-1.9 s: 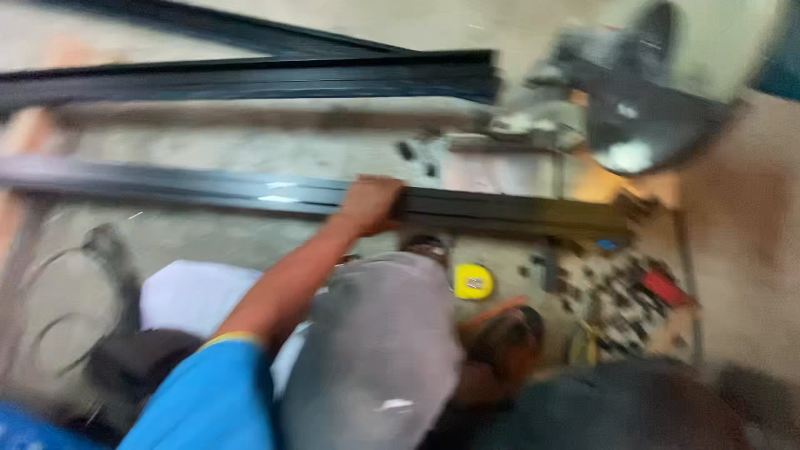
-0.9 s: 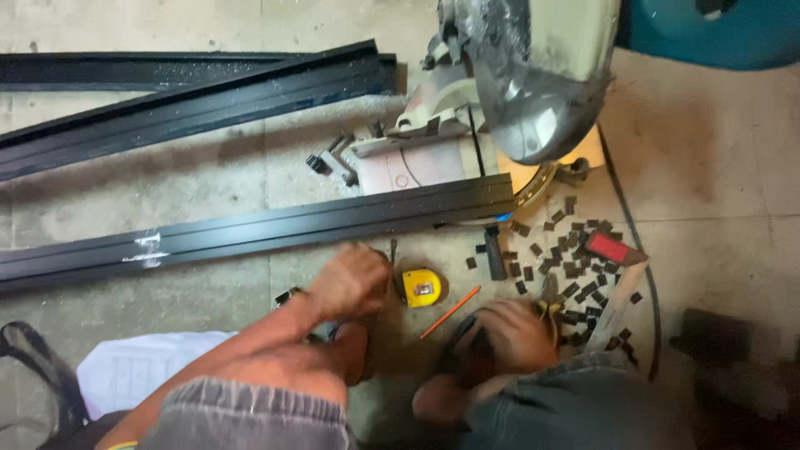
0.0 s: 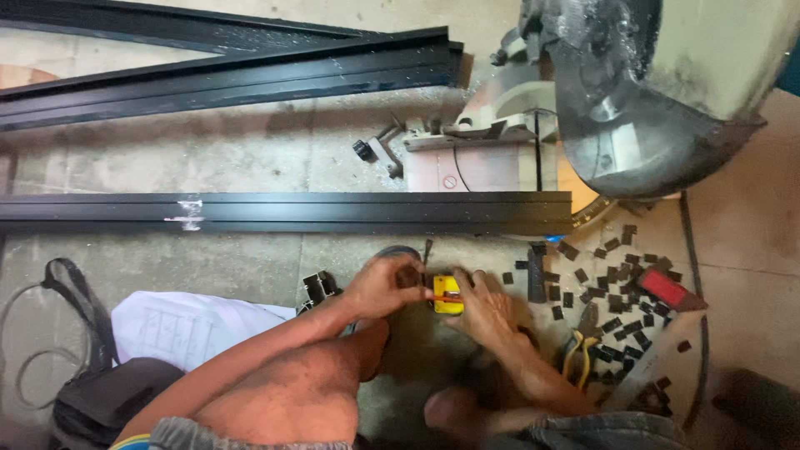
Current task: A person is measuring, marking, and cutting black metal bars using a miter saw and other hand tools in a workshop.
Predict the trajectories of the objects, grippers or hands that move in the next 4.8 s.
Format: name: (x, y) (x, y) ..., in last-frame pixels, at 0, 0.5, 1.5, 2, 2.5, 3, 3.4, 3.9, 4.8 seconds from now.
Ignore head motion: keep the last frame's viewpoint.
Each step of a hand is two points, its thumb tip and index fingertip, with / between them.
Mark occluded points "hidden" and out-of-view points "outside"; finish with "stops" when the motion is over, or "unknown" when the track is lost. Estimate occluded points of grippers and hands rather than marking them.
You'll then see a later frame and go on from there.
long black metal bar with white scuff: (285, 212) (285, 212) (314, 195) (310, 195) (286, 203) (271, 203) stops
yellow tape measure: (449, 295) (443, 301) (384, 270) (381, 253) (339, 258) stops
orange pencil: (450, 299) (477, 304) (632, 228) (593, 217) (625, 245) (553, 225) (547, 224) stops
left hand: (428, 296)/(423, 273) (451, 268)/(452, 280) (420, 243)/(398, 218) (404, 217)/(403, 194) (361, 222)/(366, 206) stops
right hand: (444, 321)/(453, 268) (450, 309)/(462, 292) (589, 220)/(594, 216) (567, 200)/(572, 197) (603, 208)/(561, 200) (507, 213)/(501, 207) (502, 213)/(497, 207) stops

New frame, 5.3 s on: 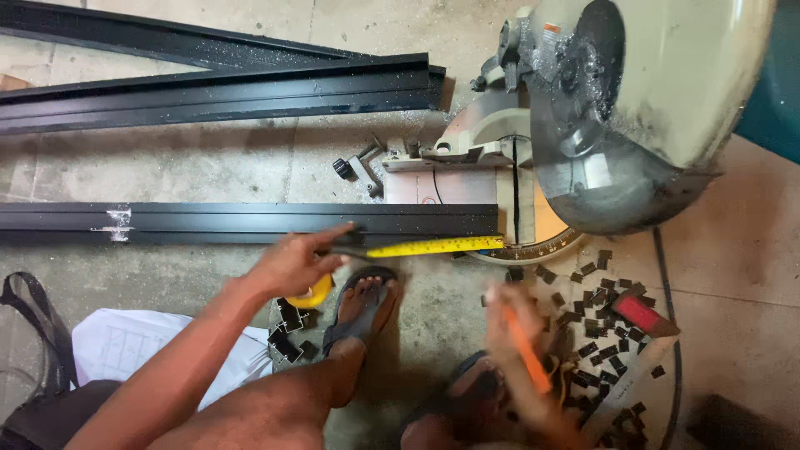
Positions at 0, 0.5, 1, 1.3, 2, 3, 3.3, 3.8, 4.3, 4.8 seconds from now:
long black metal bar with white scuff: (250, 224) (250, 224) (229, 233) (242, 213) (251, 197) (247, 200) (246, 199) (224, 201) (237, 201) (237, 200)
yellow tape measure: (310, 290) (407, 311) (418, 312) stops
orange pencil: (525, 346) (433, 341) stops
Makita miter saw with teal handle: (638, 100) (638, 100) (648, 75) (644, 71) (621, 152) (605, 168) (604, 170) (596, 163) stops
left hand: (345, 259)/(352, 228) (438, 300)/(433, 273) (352, 261)/(329, 199) (376, 235)/(364, 192) (394, 222)/(382, 175) stops
right hand: (491, 291)/(486, 287) (557, 349)/(566, 317) outside outside (753, 234)/outside (699, 255)/outside (698, 256)/outside (689, 256)/outside (691, 263)/outside (689, 263)/outside

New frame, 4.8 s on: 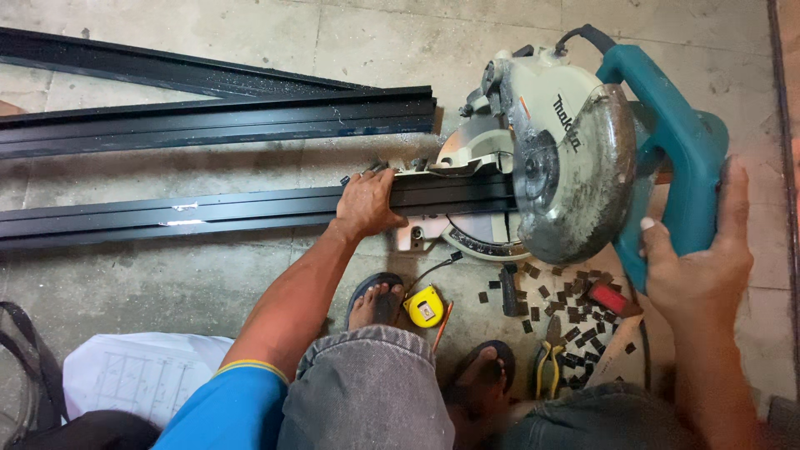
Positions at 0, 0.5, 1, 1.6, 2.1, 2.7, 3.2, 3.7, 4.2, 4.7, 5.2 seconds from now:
right hand: (652, 223)/(741, 163) (658, 217)/(743, 157) (651, 219)/(738, 167) (647, 228)/(734, 175) (642, 229)/(729, 182) (641, 229)/(728, 184) (651, 222)/(742, 166) (661, 212)/(752, 151) (658, 215)/(749, 155) (653, 220)/(743, 164) (647, 225)/(733, 173)

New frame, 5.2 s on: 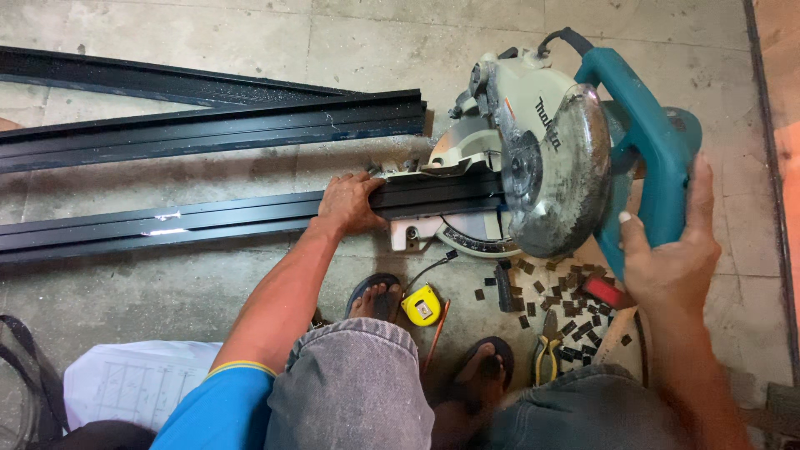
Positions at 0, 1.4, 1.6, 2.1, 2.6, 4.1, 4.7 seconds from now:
long black metal bar with white scuff: (252, 215) (251, 215) (252, 215) (267, 217) (324, 231) (287, 271) (303, 265)
Makita miter saw with teal handle: (559, 162) (555, 165) (556, 166) (580, 135) (604, 153) (603, 119) (603, 119)
yellow-handled pliers: (548, 347) (548, 347) (548, 347) (548, 347) (548, 347) (514, 303) (515, 313)
left hand: (388, 224)/(383, 183) (388, 227)/(383, 185) (388, 226)/(383, 185) (390, 230)/(384, 186) (398, 241)/(386, 202) (396, 277)/(377, 256) (392, 280)/(382, 261)
right hand: (629, 214)/(706, 160) (622, 220)/(700, 173) (622, 221)/(700, 173) (674, 142)/(754, 64) (769, 178)/(748, 142) (510, 329)/(526, 316) (503, 335)/(526, 315)

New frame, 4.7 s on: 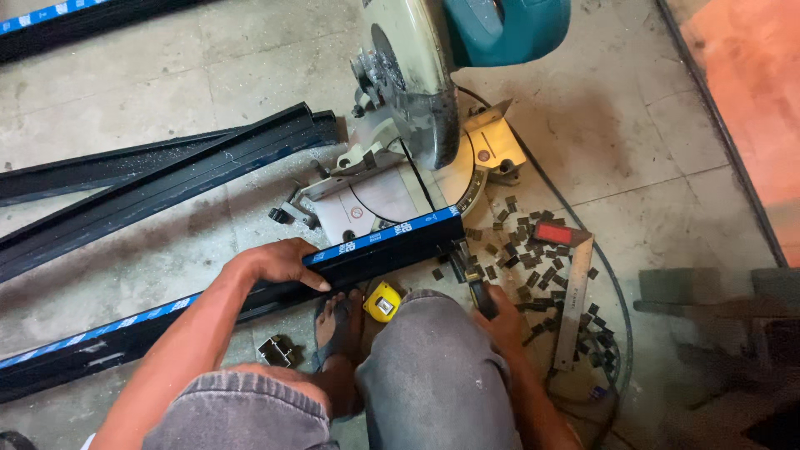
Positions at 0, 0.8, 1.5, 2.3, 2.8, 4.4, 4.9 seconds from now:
long black metal bar with white scuff: (238, 300) (239, 319) (241, 312) (236, 330) (242, 319) (199, 310) (201, 307)
yellow-handled pliers: (476, 283) (488, 280) (513, 307) (473, 284) (481, 286) (517, 289) hidden
left hand: (329, 288)/(322, 273) (341, 304)/(333, 280) (346, 305)/(338, 287) (349, 304)/(332, 288) (351, 300)/(339, 279) (283, 262)/(272, 260) (202, 353)/(196, 351)
right hand: (469, 307)/(485, 282) (486, 302)/(494, 290) (503, 331)/(501, 328) (472, 318)/(476, 290) (481, 312)/(484, 294) (506, 306)/(525, 311) unknown

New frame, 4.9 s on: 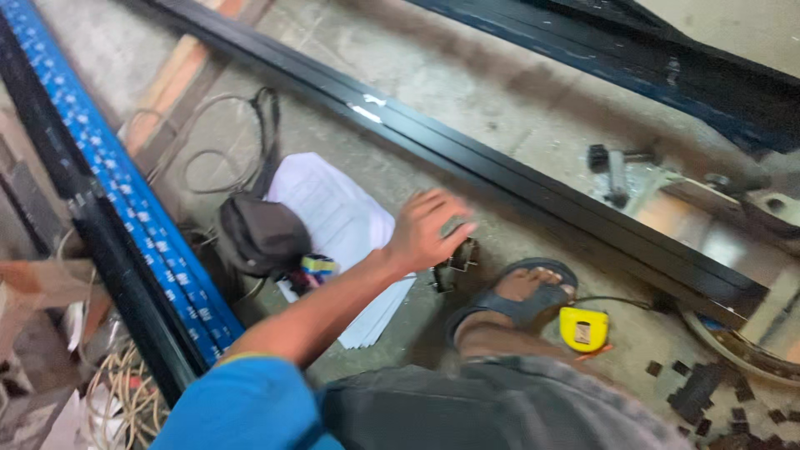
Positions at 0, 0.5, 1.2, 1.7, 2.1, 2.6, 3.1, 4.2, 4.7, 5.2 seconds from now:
long black metal bar with white scuff: (444, 150) (444, 150) (444, 150) (483, 171) (477, 170) (476, 170) (479, 168) (486, 172) (477, 170) (473, 172)
orange pencil: (595, 352) (595, 352) (595, 352) (595, 352) (595, 352) (595, 352) (595, 352) (618, 381) outside (787, 352)
small metal profile offcut: (444, 276) (444, 276) (603, 300) (791, 332) (770, 315) (760, 310) (760, 309) (754, 305) (760, 308) (763, 300)
left hand: (474, 224)/(469, 215) (426, 306)/(425, 255) (589, 327)/(631, 278) (722, 330)/outside (728, 335)/outside (744, 332)/outside (742, 330)/outside (742, 331)/outside (746, 332)/outside (737, 319)/(794, 274)

